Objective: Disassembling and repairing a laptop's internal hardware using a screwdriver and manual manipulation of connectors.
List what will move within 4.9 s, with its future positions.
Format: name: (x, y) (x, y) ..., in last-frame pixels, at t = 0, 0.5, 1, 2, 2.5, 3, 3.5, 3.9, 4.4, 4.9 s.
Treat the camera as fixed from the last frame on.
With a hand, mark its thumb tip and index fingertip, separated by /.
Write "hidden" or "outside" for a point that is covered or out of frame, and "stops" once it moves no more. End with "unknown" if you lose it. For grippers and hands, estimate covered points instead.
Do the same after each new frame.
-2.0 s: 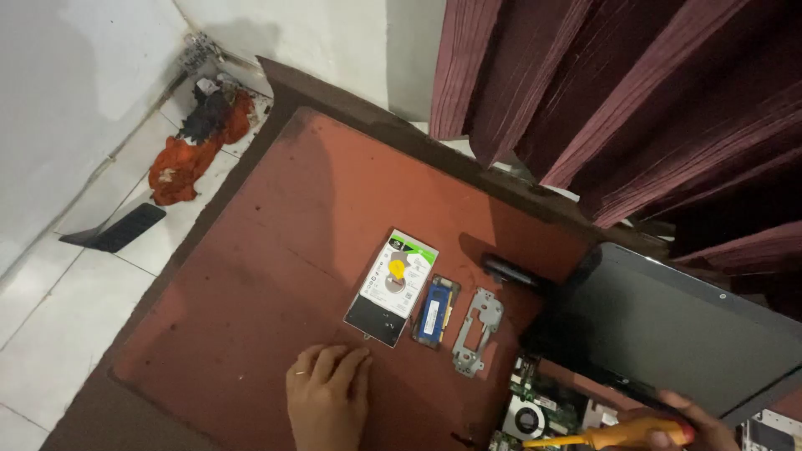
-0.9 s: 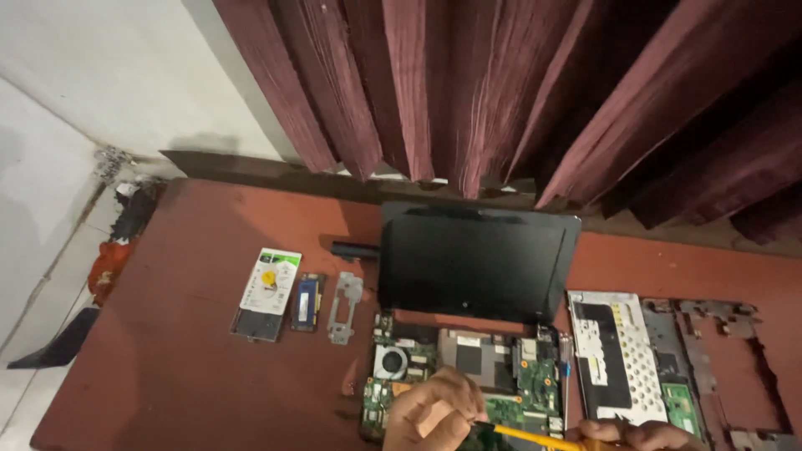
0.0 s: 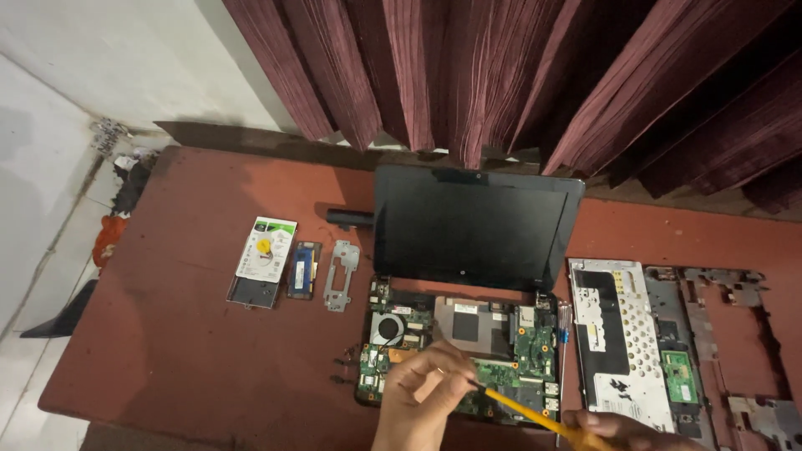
yellow screwdriver with red cap: (574, 435) (614, 435) (509, 386) (456, 385) (465, 386) (454, 386) (471, 387) (458, 384) (472, 389) (457, 385)
left hand: (463, 370)/(467, 377) (452, 381)/(435, 315) (427, 377)/(423, 388) (442, 393)/(455, 357) (471, 407)/(476, 389) (458, 419)/(484, 356) (460, 393)/(481, 381) (450, 414)/(479, 361) (459, 382)/(476, 382) (462, 414)/(463, 377)
right hand: outside/(613, 442) (584, 382)/(586, 402) (493, 388)/(522, 381) (481, 414)/(459, 374) (451, 425)/(471, 345) (470, 419)/(465, 372) (464, 439)/(473, 339) (459, 412)/(471, 376) (456, 432)/(469, 347) (468, 411)/(467, 377)

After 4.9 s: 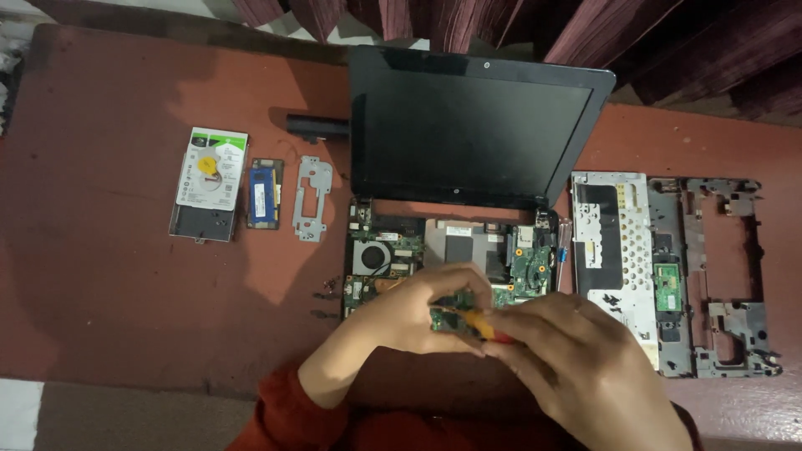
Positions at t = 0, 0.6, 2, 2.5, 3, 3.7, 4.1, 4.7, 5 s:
yellow screwdriver with red cap: (479, 323) (485, 332) (457, 299) (436, 286) (455, 287) (531, 340) (534, 345) (516, 353) (516, 353)
left hand: (483, 353)/(484, 314) (470, 321)/(495, 330) (215, 284)/(200, 272) (210, 261)/(212, 259) (274, 285)/(276, 296) (401, 309)/(395, 313) (413, 317)/(409, 318) (397, 312)/(396, 308) (401, 311)/(399, 310)
right hand: (494, 352)/(495, 316) (453, 338)/(513, 340) (454, 296)/(485, 292) (435, 275)/(461, 264) (456, 283)/(486, 263) (557, 348)/(537, 323) (570, 354)/(548, 330) (569, 362)/(533, 338) (569, 358)/(534, 336)

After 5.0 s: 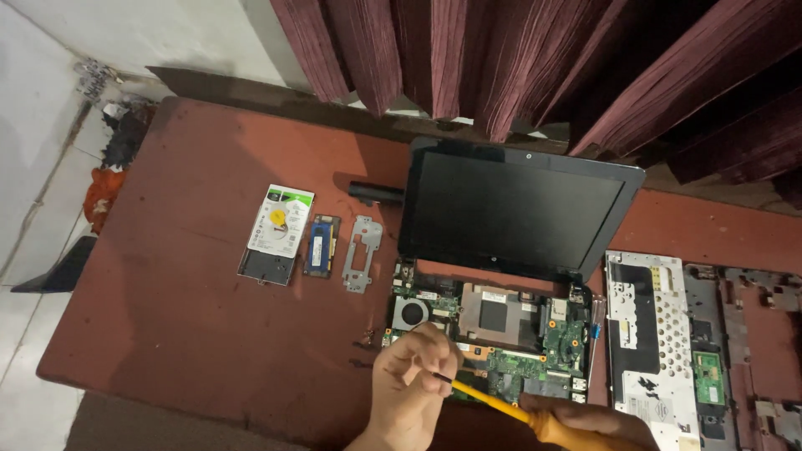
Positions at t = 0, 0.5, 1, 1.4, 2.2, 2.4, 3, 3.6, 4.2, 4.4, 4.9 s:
yellow screwdriver with red cap: (543, 425) (548, 429) (495, 361) (471, 348) (437, 340) (449, 341) (441, 343) (443, 333) (446, 330) (443, 330) (453, 342)
left hand: (439, 370)/(436, 369) (445, 384)/(441, 367) (406, 341)/(400, 306) (404, 340)/(397, 306) (417, 350)/(442, 292) (434, 376)/(463, 287) (439, 336)/(453, 342) (449, 346)/(456, 336) (439, 340)/(470, 319) (452, 354)/(465, 325) (457, 340)/(463, 347)
right hand: (596, 438)/(562, 410) (571, 419)/(533, 403) (489, 367)/(530, 366) (469, 359)/(498, 348) (447, 360)/(440, 318) (445, 354)/(476, 352) (465, 372)/(417, 321) (430, 329)/(483, 358) (440, 344)/(459, 335) (420, 324)/(471, 350) (462, 365)/(424, 325)

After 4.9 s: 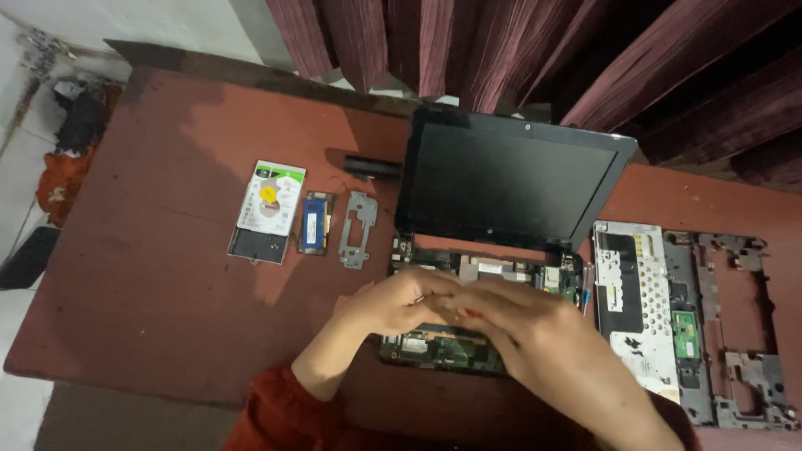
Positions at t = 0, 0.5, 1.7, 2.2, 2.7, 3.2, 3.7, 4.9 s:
yellow screwdriver with red cap: (464, 312) (467, 314) (489, 297) (548, 315) (514, 303) (503, 309) (557, 380) (570, 392)
left hand: (465, 311)/(470, 318) (377, 316)/(374, 302) (283, 288)/(295, 300) (347, 293)/(354, 288) (361, 286)/(368, 291) (361, 290)/(366, 292) (445, 331)/(445, 340) (477, 373)/(442, 280)
right hand: (477, 333)/(439, 295) (454, 328)/(469, 297) (478, 297)/(496, 285) (536, 322)/(577, 305) (507, 299)/(545, 295) (495, 307)/(534, 299) (672, 396)/(642, 372) (692, 398)/(573, 382)

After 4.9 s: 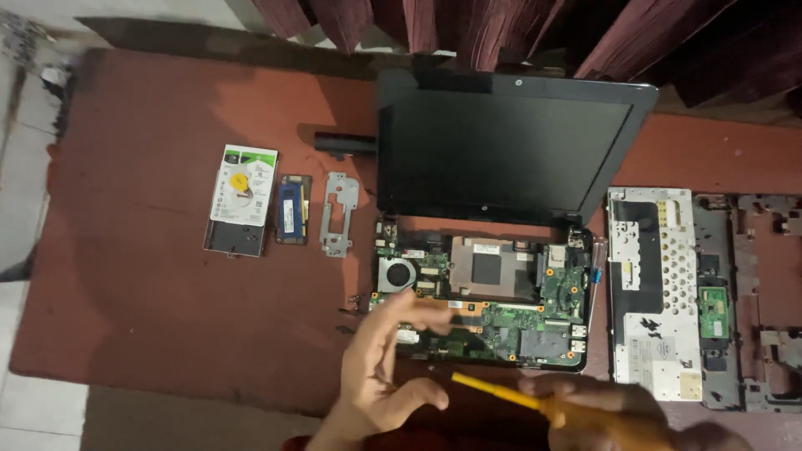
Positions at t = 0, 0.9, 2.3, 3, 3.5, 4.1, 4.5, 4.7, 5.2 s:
yellow screwdriver with red cap: (561, 411) (437, 319) (398, 331) (405, 299) (394, 323) (480, 320) (483, 317) (478, 313) (474, 313)
left hand: (449, 396)/(408, 290) (387, 318)/(391, 289) (397, 325)/(408, 304) (404, 308)/(408, 294) (388, 319)/(412, 320) (393, 296)/(412, 291) (398, 298)/(414, 299) (401, 299)/(411, 299) (396, 295)/(407, 300)
right hand: (709, 427)/(566, 400) (431, 329)/(451, 321) (415, 361)/(371, 321) (392, 358)/(431, 291) (395, 341)/(390, 322) (460, 328)/(492, 302) (464, 318)/(494, 310) (460, 316)/(492, 302) (456, 315)/(483, 306)

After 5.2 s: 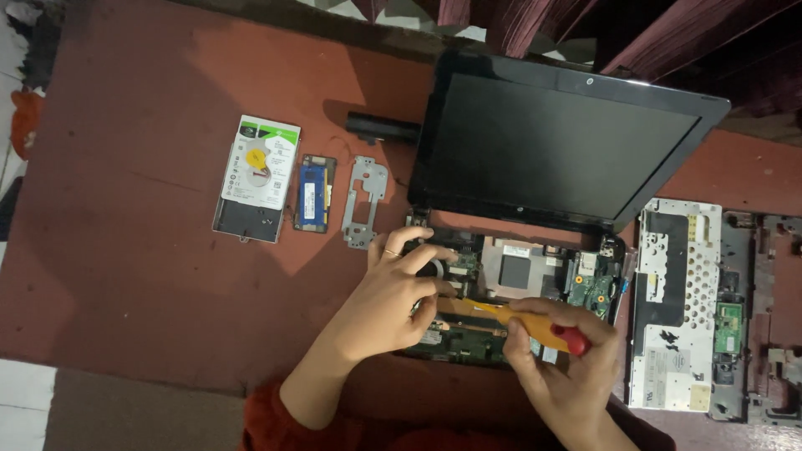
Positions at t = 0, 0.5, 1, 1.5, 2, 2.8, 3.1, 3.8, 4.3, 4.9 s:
yellow screwdriver with red cap: (531, 324) (503, 345) (502, 330) (494, 322) (477, 318) (484, 344) (482, 333) (466, 318) (476, 338) (498, 327)
left hand: (435, 296)/(445, 301) (429, 300)/(449, 300) (433, 293)/(447, 303) (435, 295)/(445, 302) (440, 299)/(437, 303) (435, 301)/(452, 299) (434, 298)/(446, 299) (487, 326)/(492, 310) (480, 330)/(512, 293) (424, 306)/(417, 298)
right hand: (510, 324)/(542, 317) (489, 354)/(510, 338) (483, 377)/(503, 363) (525, 366)/(499, 354) (477, 338)/(450, 291) (480, 377)/(450, 339) (469, 362)/(486, 311) (455, 319)/(498, 265) (511, 378)/(460, 360) (491, 350)/(521, 329)

